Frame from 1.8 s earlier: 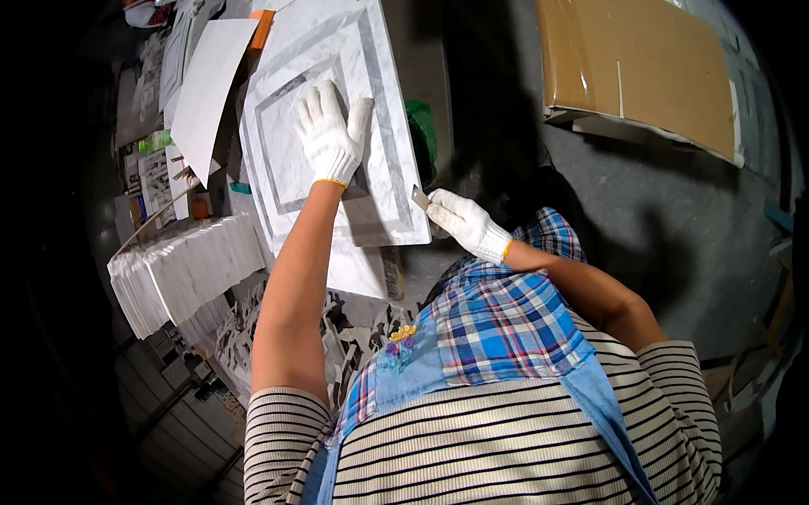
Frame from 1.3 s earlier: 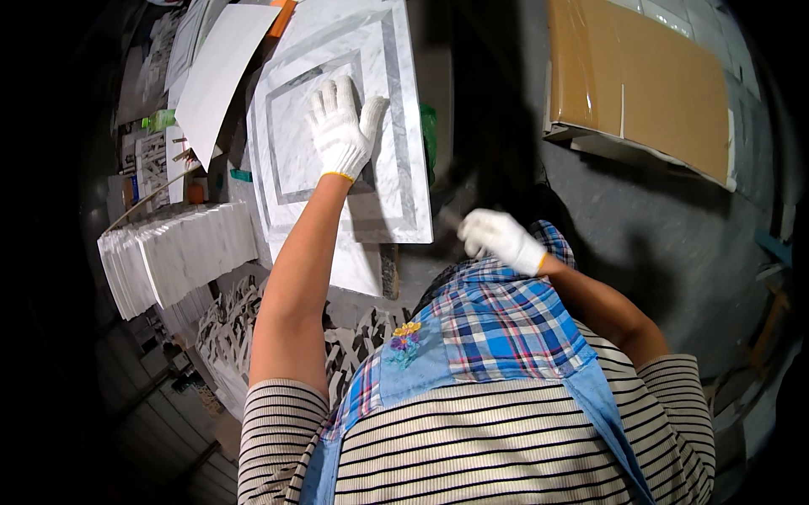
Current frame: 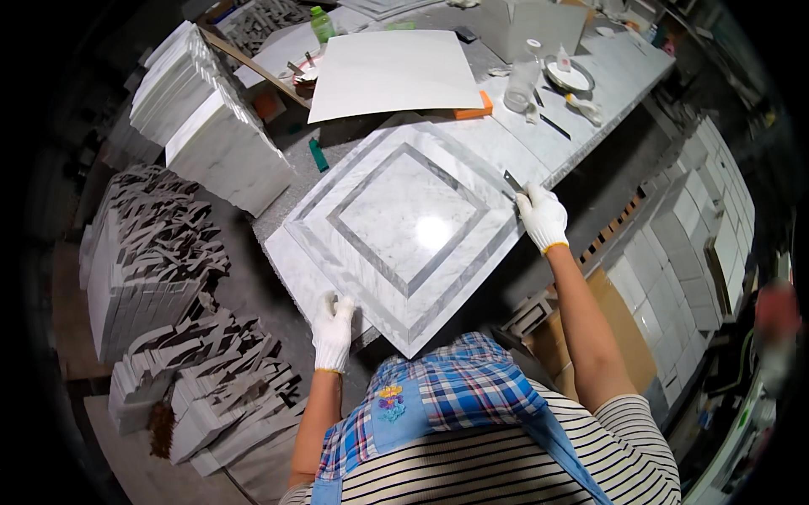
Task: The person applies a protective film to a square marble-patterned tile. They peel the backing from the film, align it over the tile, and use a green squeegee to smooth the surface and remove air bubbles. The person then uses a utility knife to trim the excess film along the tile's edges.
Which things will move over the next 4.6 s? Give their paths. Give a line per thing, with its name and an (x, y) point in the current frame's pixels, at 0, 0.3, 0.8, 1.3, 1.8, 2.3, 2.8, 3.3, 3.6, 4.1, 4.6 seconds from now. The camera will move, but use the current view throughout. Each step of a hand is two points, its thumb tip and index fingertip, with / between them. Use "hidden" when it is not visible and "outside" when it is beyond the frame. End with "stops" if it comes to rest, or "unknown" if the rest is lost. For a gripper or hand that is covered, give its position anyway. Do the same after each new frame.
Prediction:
square marble tile with grey borders: (407, 217) (403, 219) (407, 236) (418, 223) (421, 219) stops
utility knife blade: (514, 183) (502, 180) (522, 260) (477, 319) (541, 255) (546, 200) (542, 199) (526, 220) (532, 215) (519, 235) (492, 277)
left hand: (348, 297)/(334, 293) (339, 274)/(321, 278) (324, 241)/(307, 253) (359, 170)/(340, 180) (384, 275)/(381, 270) (411, 337)/(416, 347) (428, 348)/(423, 349) (427, 347)/(424, 356) (430, 347)/(426, 355) (426, 351)/(420, 351) (426, 345)/(422, 346)
right hand: (520, 197)/(525, 196) (510, 193)/(517, 190) (525, 274)/(528, 272) (472, 333)/(471, 333) (536, 263)/(529, 268) (540, 207)/(534, 203) (536, 208)/(530, 205) (520, 228)/(512, 223) (524, 225)/(516, 221) (513, 244)/(505, 245) (485, 287)/(474, 285)

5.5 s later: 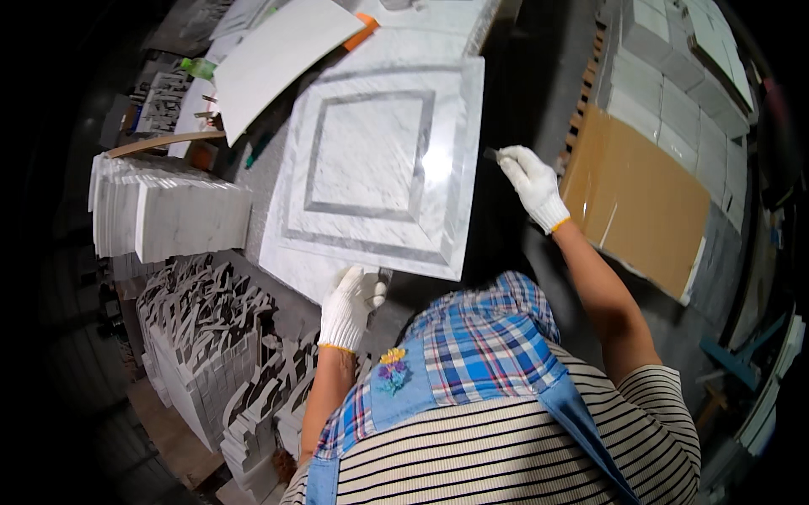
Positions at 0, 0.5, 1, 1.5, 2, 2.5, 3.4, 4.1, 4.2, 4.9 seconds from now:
square marble tile with grey borders: (368, 154) (369, 159) (379, 168) (379, 169) (370, 167) (382, 156) stops
utility knife blade: (493, 155) (436, 61) (474, 93) (498, 189) (484, 200) (505, 81) (493, 143) (496, 127) (497, 124) (485, 161)
left hand: (357, 267)/(362, 265) (339, 255)/(350, 260) (320, 241)/(324, 259) (299, 188)/(288, 207) (316, 133)/(292, 144) (391, 260)/(394, 261) (414, 272)/(426, 283) (415, 269)/(428, 277) (418, 267)/(431, 276) (415, 262)/(429, 275)
right hand: (505, 160)/(502, 157) (449, 62)/(457, 65) (489, 95)/(494, 98) (515, 198)/(520, 200) (501, 205)/(494, 215) (505, 90)/(496, 90) (491, 155)/(481, 158) (495, 140)/(487, 142) (494, 138)/(486, 139) (485, 171)/(477, 179)

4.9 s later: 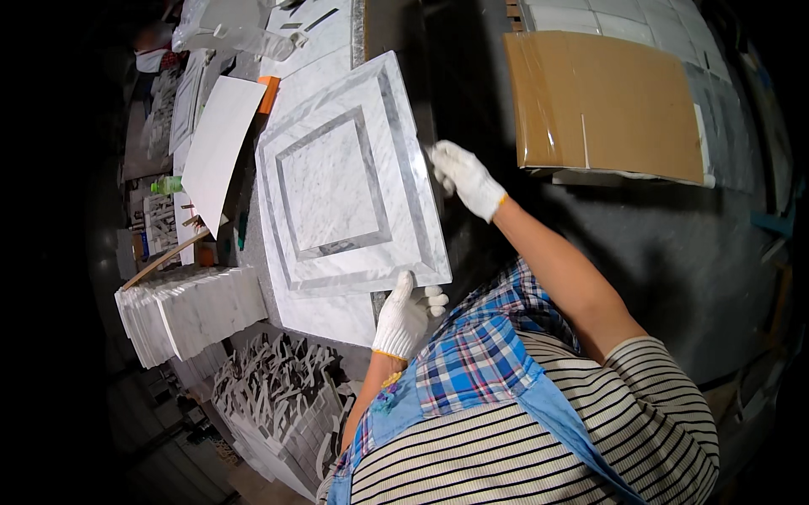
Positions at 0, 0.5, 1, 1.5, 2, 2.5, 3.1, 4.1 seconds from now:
utility knife blade: (427, 144) (431, 170) (438, 236) (457, 235) (422, 117) (376, 57) (461, 120) (402, 72)
left hand: (404, 272)/(428, 277) (402, 269)/(428, 276) (399, 262)/(423, 271) (387, 264)/(412, 278) (324, 288)/(335, 288) (319, 286)/(332, 290) (274, 248)/(282, 254) (405, 297)/(374, 241)
right hand: (431, 153)/(429, 164) (434, 181)/(429, 189) (445, 244)/(439, 252) (468, 245)/(466, 256) (436, 128)/(435, 128) (387, 57)/(392, 55) (477, 131)/(478, 132) (411, 76)/(406, 84)

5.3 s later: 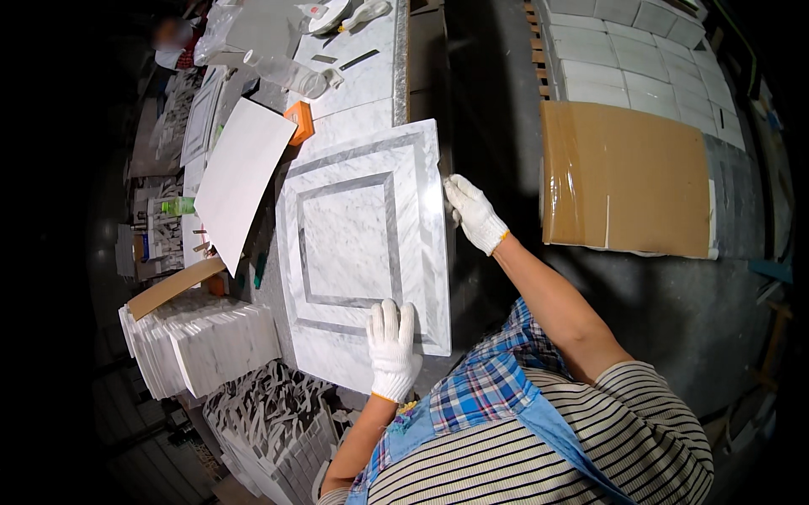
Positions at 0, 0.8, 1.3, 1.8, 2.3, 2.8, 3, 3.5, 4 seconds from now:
utility knife blade: (444, 172) (443, 197) (452, 287) (454, 346) (460, 340) (412, 379) (407, 350) (413, 225) (418, 123)
left hand: (407, 347)/(407, 306) (408, 344)/(408, 304) (405, 340)/(406, 298) (407, 336)/(408, 301) (429, 368)/(422, 344) (401, 384)/(403, 380) (418, 418)/(411, 426) (444, 365)/(459, 359) (435, 352)/(456, 346)
right hand: (445, 185)/(440, 191) (446, 210)/(440, 216) (453, 295)/(446, 301) (462, 344)/(459, 351) (469, 345)/(464, 350) (436, 388)/(414, 379) (430, 345)/(415, 338) (435, 112)/(438, 119) (420, 121)/(435, 133)

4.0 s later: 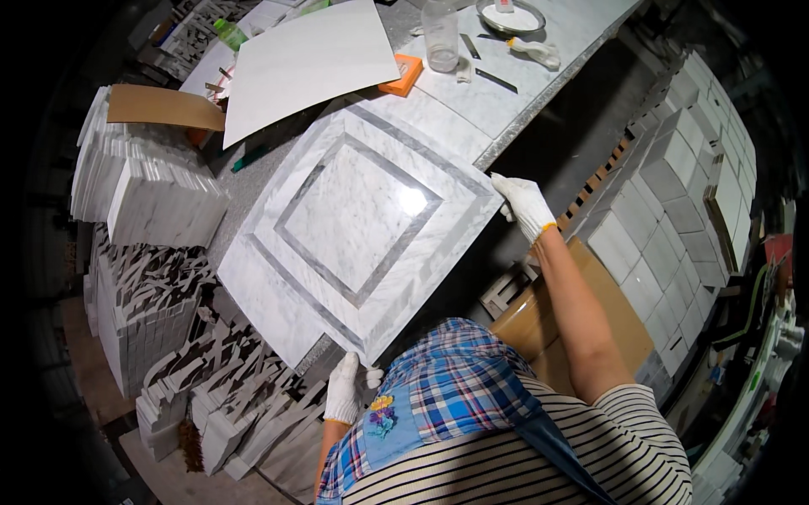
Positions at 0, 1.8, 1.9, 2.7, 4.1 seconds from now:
utility knife blade: (488, 174) (401, 103) (402, 108) (416, 120) (449, 119)
left hand: (350, 353)/(366, 356) (367, 357)/(375, 349) (373, 355)/(380, 346) (405, 317)/(412, 312) (423, 307)/(414, 296)
right hand: (492, 176)/(492, 192) (424, 108)/(412, 100) (425, 109)/(415, 103) (438, 114)/(427, 109) (468, 115)/(459, 104)

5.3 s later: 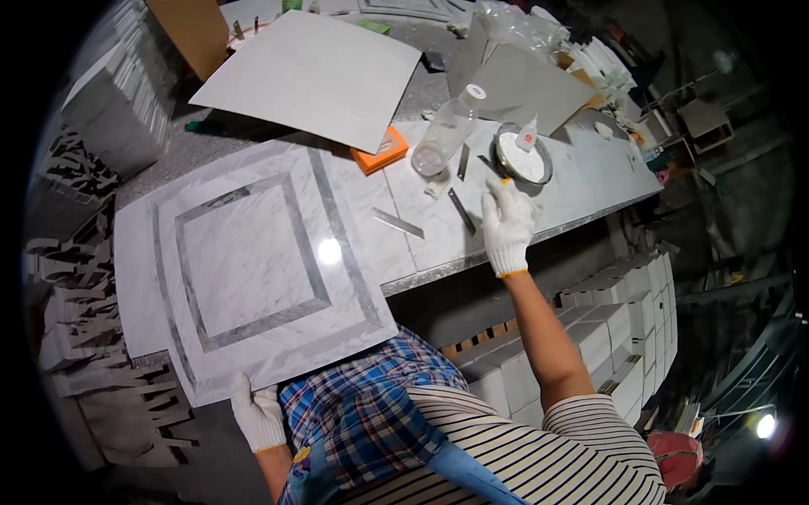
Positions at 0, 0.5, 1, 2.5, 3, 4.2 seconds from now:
square marble tile with grey borders: (248, 263) (247, 262) (251, 259) (232, 277) stops
small white glue bottle: (527, 135) (528, 136) (531, 138) (257, 351) (248, 354) (259, 350)
left hand: (242, 377)/(238, 364) (236, 379)/(241, 364) (257, 391)/(272, 379) (209, 393)/(213, 378) stops
right hand: (488, 196)/(492, 182) (528, 137)/(537, 132) (528, 127)/(533, 128) (270, 350)/(260, 330) (257, 354)/(252, 336) (266, 350)/(264, 332)

